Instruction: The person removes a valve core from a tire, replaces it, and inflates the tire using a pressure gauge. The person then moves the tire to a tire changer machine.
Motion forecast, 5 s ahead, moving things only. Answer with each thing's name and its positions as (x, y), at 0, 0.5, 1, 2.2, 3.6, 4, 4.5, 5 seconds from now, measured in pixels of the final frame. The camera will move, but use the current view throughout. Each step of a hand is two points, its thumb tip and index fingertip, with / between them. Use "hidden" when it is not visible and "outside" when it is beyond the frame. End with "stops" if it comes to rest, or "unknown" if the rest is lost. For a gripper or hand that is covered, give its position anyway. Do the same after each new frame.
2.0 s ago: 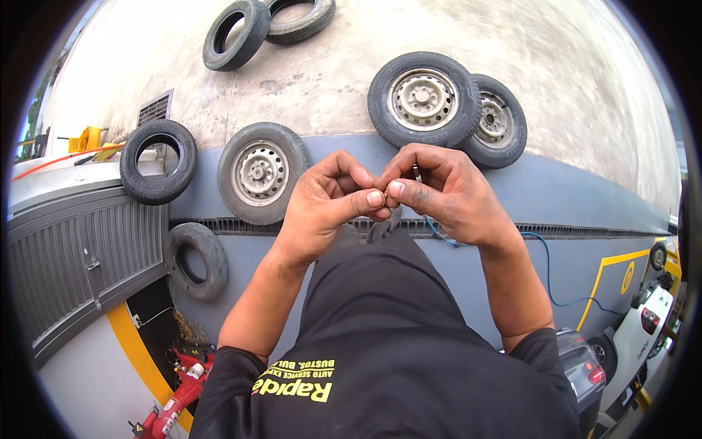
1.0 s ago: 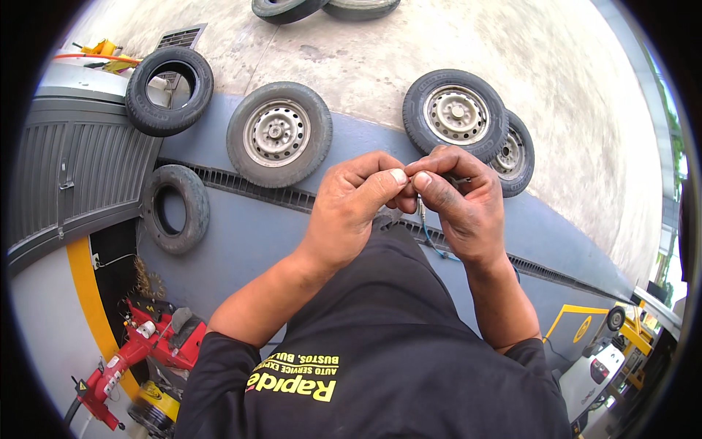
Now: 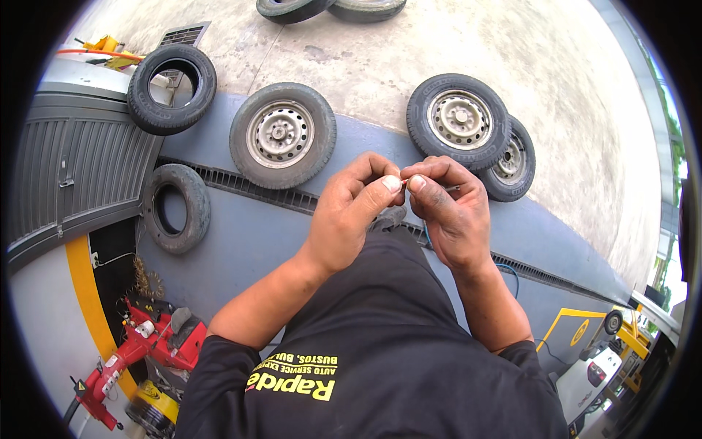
thin metal valve core tool: (410, 181) (457, 174) (513, 187) (546, 137) (582, 134) (577, 131) (561, 132) (496, 152)
small valve core: (403, 181) (446, 174) (504, 187) (533, 134) (574, 135) (570, 132) (552, 133) (493, 155)
left hand: (389, 172)/(400, 191) (437, 167)/(443, 186) (500, 182)/(498, 197) (530, 137)/(527, 135) (571, 139)/(570, 136) (568, 135)/(564, 132) (550, 136)/(546, 134) (494, 156)/(491, 156)
right hand: (416, 181)/(406, 177) (459, 176)/(450, 171) (515, 186)/(504, 178) (548, 142)/(545, 133) (583, 139)/(582, 130) (579, 135)/(577, 126) (563, 135)/(561, 126) (497, 152)/(496, 149)

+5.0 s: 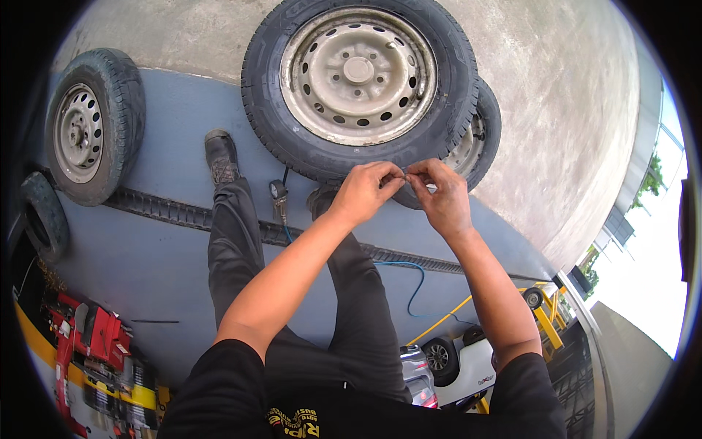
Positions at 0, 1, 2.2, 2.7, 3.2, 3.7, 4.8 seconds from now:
thin metal valve core tool: (412, 179) hidden (407, 90) (411, 92) (406, 89) (407, 90) (400, 85)
left hand: (404, 182)/(400, 176) (410, 95)/(410, 85) (407, 86)/(400, 84) (412, 89)/(392, 90) (402, 83)/(387, 83) (409, 88)/(401, 84) (393, 85)/(384, 82)
right hand: (413, 177)/(415, 170) (417, 87)/(418, 84) (412, 89)/(415, 84) (424, 92)/(422, 83) (429, 98)/(431, 91) (416, 89)/(416, 87) (418, 88)/(416, 86)

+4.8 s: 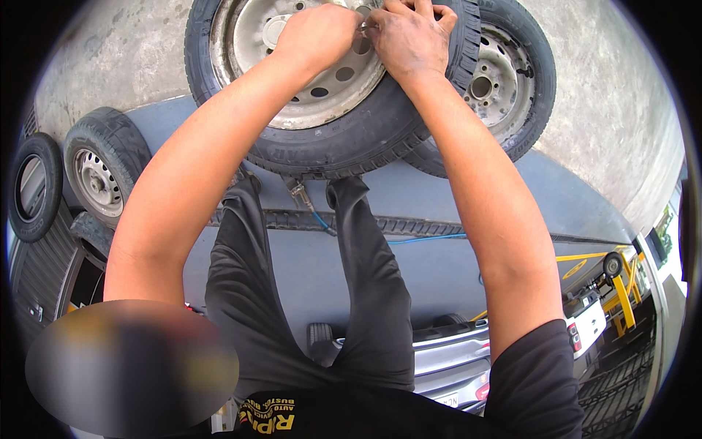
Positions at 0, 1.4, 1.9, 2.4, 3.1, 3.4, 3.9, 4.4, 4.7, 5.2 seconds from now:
left hand: (348, 30)/(339, 31) (365, 24)/(366, 47) (361, 26)/(363, 47) (362, 27)/(354, 39) (363, 35)/(341, 30) (362, 21)/(366, 45) (367, 27)/(365, 51) (372, 30)/(348, 45) (368, 27)/(360, 41) (364, 28)/(350, 44)
right hand: (379, 20)/(377, 18) (378, 22)/(374, 19) (378, 23)/(376, 21) (377, 24)/(373, 19) (376, 20)/(372, 17) (376, 23)/(374, 19) (378, 23)/(376, 20) (378, 24)/(376, 19) (380, 24)/(379, 20) (437, 29)/(428, 14)

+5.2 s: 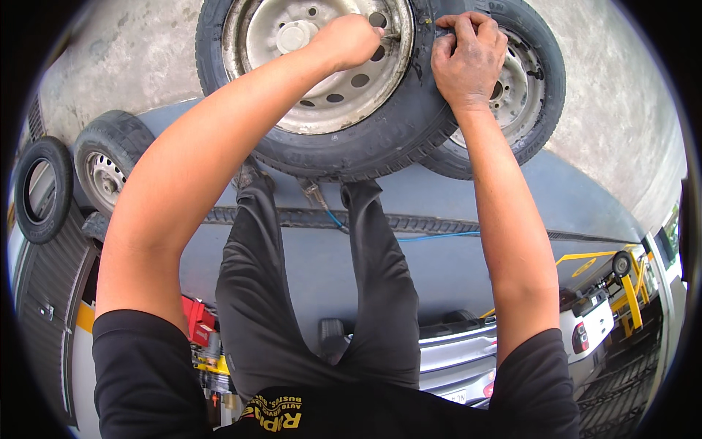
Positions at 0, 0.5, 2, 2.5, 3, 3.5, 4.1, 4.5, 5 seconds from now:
tire inflator with pressure gauge and hose: (310, 189) (310, 189) (310, 189) (310, 189) (310, 189) (298, 184) (233, 306) (204, 253) (235, 205)
left hand: (377, 33)/(363, 49) (376, 33)/(370, 34) (374, 36)/(365, 29) (374, 32)/(360, 32) (390, 4)/outside (210, 97)/(220, 94) (206, 164)/(198, 177) (304, 27)/(313, 59) (378, 17)/(362, 38)
right hand: (450, 35)/(440, 20) (445, 37)/(437, 22) (441, 36)/(443, 24) (445, 33)/(448, 21) (347, 191)/(354, 181) (294, 200)/(309, 188) (238, 343)/(251, 322) (208, 275)/(232, 255) (237, 230)/(261, 206)

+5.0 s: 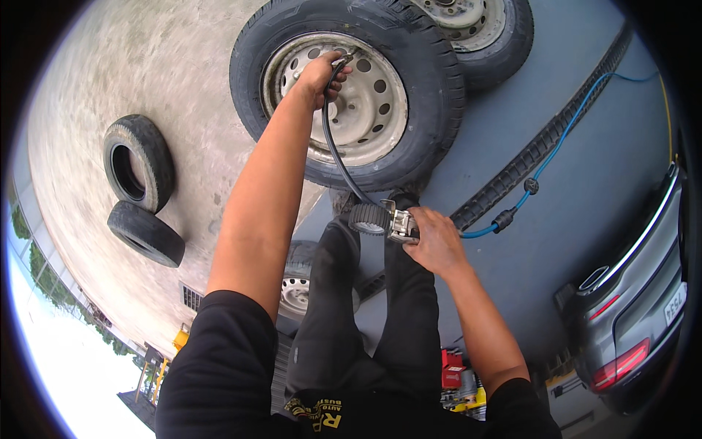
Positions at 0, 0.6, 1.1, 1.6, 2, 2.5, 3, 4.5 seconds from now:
tire inflator with pressure gauge and hose: (391, 223) (392, 223) (392, 224) (406, 215) stops
right hand: (408, 241)/(411, 212) (412, 242)/(414, 214) (411, 239)/(419, 223) (427, 232)/(434, 223) (423, 230)/(431, 223) stops

